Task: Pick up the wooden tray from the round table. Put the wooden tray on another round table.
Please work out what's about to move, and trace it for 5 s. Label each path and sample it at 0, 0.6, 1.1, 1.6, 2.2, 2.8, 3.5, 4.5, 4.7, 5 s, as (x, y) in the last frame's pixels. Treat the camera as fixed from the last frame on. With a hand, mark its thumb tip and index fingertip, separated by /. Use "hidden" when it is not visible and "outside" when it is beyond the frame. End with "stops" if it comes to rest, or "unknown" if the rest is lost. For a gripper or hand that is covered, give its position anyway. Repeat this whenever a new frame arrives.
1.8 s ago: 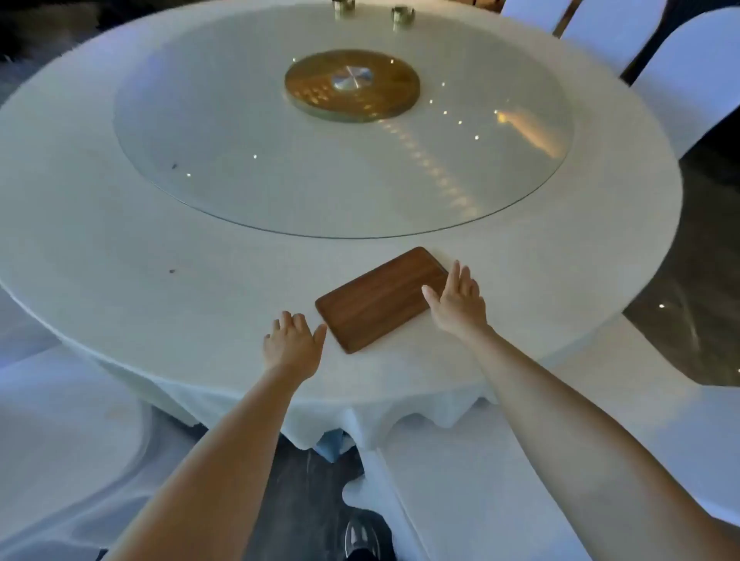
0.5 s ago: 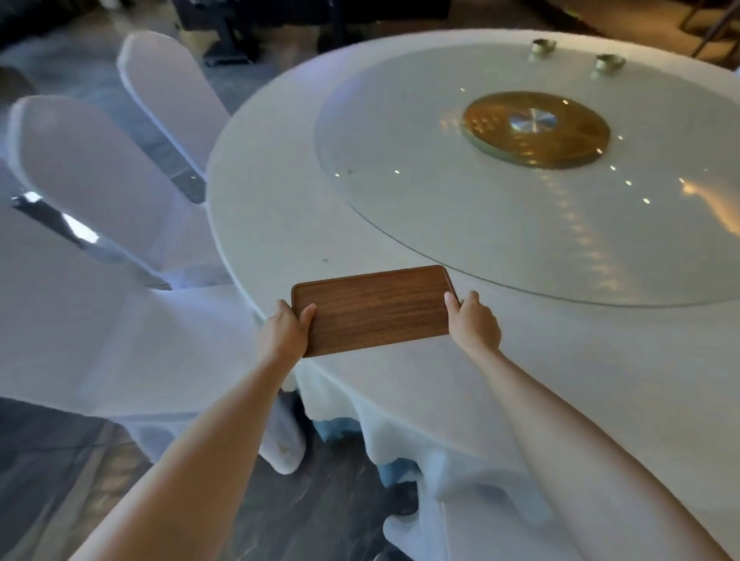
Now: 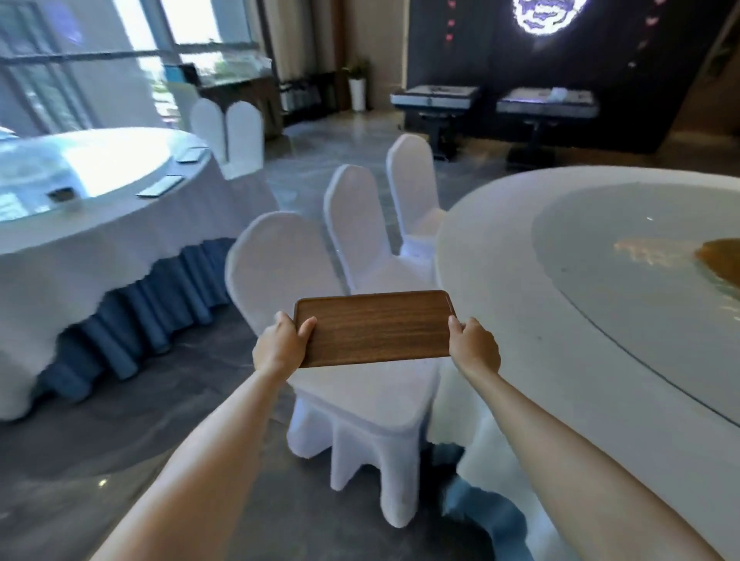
brown wooden tray: (375, 329) (81, 324) (87, 236) (119, 195) (145, 172) (166, 176) (165, 186) (162, 187) (163, 181) (168, 161)
left hand: (308, 314)/(285, 329) outside (21, 235)/(7, 253) (73, 195)/(68, 210) (109, 173)/(110, 185) (139, 183)/(139, 194) (144, 194)/(145, 204) (139, 191)/(136, 202) (137, 183)/(136, 194) (141, 162)/(140, 172)
right hand: (454, 315)/(458, 333) (176, 290)/(185, 311) (155, 215)/(162, 231) (165, 180)/(169, 190) (178, 157)/(186, 166) (190, 161)/(194, 167) (184, 172)/(186, 174) (181, 173)/(181, 178) (184, 167)/(185, 173) (190, 148)/(192, 154)

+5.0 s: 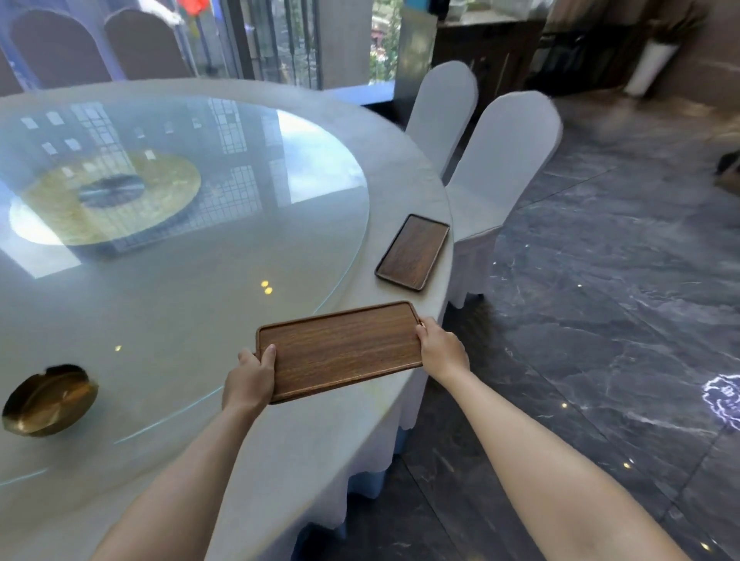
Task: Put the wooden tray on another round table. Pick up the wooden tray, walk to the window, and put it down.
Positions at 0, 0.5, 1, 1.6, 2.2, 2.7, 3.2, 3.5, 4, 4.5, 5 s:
brown wooden tray: (341, 352) (416, 280) (443, 248) (417, 248) (412, 250) (409, 253) (414, 224) (460, 176) (570, 120) (617, 82) (612, 56)
left hand: (266, 344)/(255, 361) (350, 268)/(338, 286) (387, 256)/(375, 273) (384, 267)/(374, 287) (385, 272)/(381, 293) (396, 265)/(386, 294) (397, 229)/(384, 256) (440, 172)/(422, 192) (550, 110)/(537, 122) (598, 75)/(588, 83) (598, 49)/(582, 63)
right hand: (420, 320)/(415, 322) (497, 255)/(496, 279) (494, 212)/(502, 228) (439, 208)/(447, 218) (426, 215)/(434, 220) (420, 220)/(425, 228) (438, 195)/(441, 207) (495, 158)/(496, 172) (606, 114)/(604, 128) (653, 78)/(649, 92) (643, 51)/(641, 64)

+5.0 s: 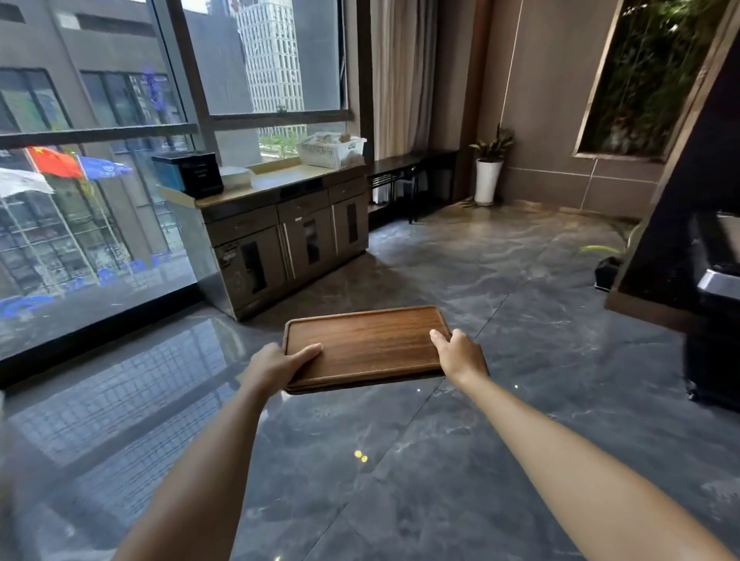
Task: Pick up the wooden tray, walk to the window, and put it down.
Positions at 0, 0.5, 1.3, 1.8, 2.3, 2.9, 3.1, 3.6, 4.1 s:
brown wooden tray: (367, 347) (365, 228) (333, 180) (317, 164) (295, 164) (275, 169) (272, 171) stops
left hand: (322, 343)/(299, 373) (340, 226)/(329, 241) (318, 177)/(310, 188) (305, 163)/(300, 171) (286, 162)/(283, 170) (267, 168)/(263, 176) (264, 170)/(260, 177) (260, 171)/(255, 178) (258, 171)/(251, 176)
right hand: (435, 328)/(444, 345) (403, 214)/(408, 228) (355, 172)/(358, 180) (333, 158)/(335, 164) (308, 158)/(311, 164) (286, 163)/(289, 168) (283, 166)/(286, 171) stops

